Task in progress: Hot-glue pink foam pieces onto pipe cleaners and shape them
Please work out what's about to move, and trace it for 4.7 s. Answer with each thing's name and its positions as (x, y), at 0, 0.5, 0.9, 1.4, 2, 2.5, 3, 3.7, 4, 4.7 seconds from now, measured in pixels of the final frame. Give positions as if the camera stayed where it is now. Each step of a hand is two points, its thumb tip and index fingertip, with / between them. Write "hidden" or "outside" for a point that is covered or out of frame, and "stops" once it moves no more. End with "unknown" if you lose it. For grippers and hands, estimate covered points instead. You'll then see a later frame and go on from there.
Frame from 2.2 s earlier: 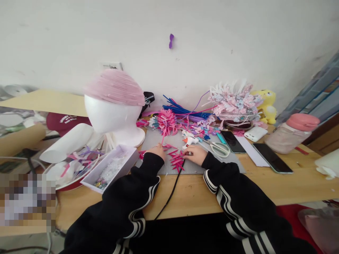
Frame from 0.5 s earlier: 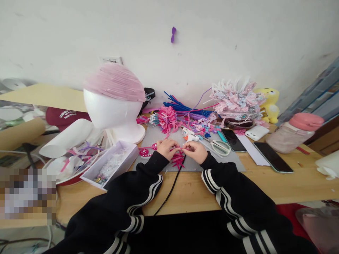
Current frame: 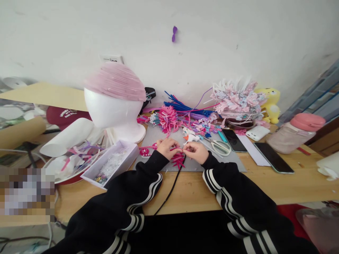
bunch of thin pink foam strips: (181, 149) (181, 156) (182, 150) (183, 147) (181, 148) (181, 148) (181, 154) (181, 147) stops
left hand: (181, 148)/(177, 148) (183, 156)/(179, 148) (180, 152)/(176, 149) (175, 151)/(175, 151) (180, 148)/(178, 149) (181, 149)/(178, 149) (183, 154)/(180, 152) (173, 154)/(172, 154) (173, 152)/(174, 150) (180, 148)/(178, 149)
right hand: (183, 152)/(183, 152) (181, 161)/(182, 162) (185, 149)/(184, 150) (184, 150)/(183, 146) (184, 148)/(184, 149) (184, 151)/(184, 152) (182, 159)/(183, 159) (184, 150)/(181, 148) stops

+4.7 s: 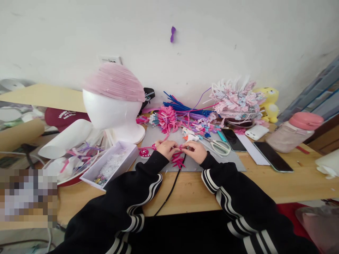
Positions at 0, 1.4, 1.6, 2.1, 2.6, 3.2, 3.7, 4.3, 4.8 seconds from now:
bunch of thin pink foam strips: (180, 147) (181, 153) (180, 152) (181, 147) (181, 147) (181, 146) (181, 146) (181, 147) (180, 155)
left hand: (179, 148)/(178, 149) (184, 156)/(179, 151) (184, 155)/(178, 151) (178, 153)/(176, 153) (173, 148)/(175, 149) (179, 148)/(179, 148) (180, 148)/(178, 148) (181, 149)/(177, 147) (184, 163)/(182, 150)
right hand: (182, 150)/(180, 149) (184, 161)/(184, 162) (183, 160)/(183, 160) (185, 149)/(181, 148) (184, 146)/(183, 142) (183, 149)/(181, 148) (183, 149)/(184, 149) (182, 151)/(183, 152) (181, 167)/(182, 167)

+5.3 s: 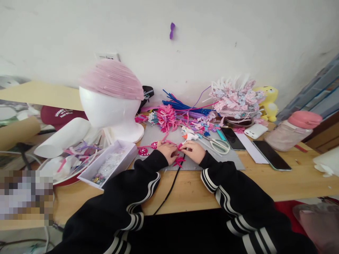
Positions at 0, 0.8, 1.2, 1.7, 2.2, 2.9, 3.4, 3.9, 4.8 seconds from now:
left hand: (176, 157)/(174, 156) (178, 149)/(176, 149) (178, 147)/(177, 148) (179, 148)/(178, 148) (179, 148)/(177, 148) (180, 155)/(175, 153) (176, 151)/(174, 153) (178, 149)/(177, 149) (180, 149)/(177, 150)

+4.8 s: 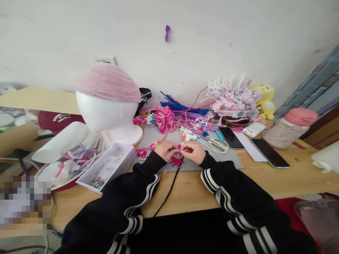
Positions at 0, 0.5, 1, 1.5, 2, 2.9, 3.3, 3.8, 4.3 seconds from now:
left hand: (179, 149)/(176, 151) (182, 155)/(177, 155) (177, 150)/(175, 144) (171, 157)/(172, 158) (175, 149)/(175, 148) (177, 148)/(175, 149) (177, 150)/(176, 149) (180, 156)/(176, 146) (181, 163)/(175, 160)
right hand: (181, 152)/(181, 153) (179, 158)/(181, 159) (179, 150)/(177, 151) (180, 150)/(178, 148) (179, 149)/(178, 150) (180, 149)/(179, 149) (179, 151)/(180, 152) (179, 159)/(180, 160) (181, 150)/(178, 148)

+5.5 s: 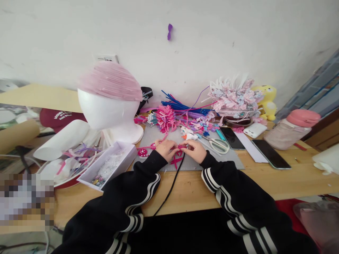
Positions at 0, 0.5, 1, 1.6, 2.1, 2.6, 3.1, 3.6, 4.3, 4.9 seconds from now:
left hand: (179, 149)/(176, 149) (179, 149)/(176, 150) (183, 157)/(179, 157) (183, 153)/(179, 155) (183, 153)/(179, 155) (184, 154)/(180, 156) (184, 153)/(180, 155) (182, 152)/(180, 153) (181, 151)/(183, 152) (180, 152)/(182, 151)
right hand: (181, 149)/(179, 146) (181, 150)/(181, 150) (180, 162)/(181, 161) unknown

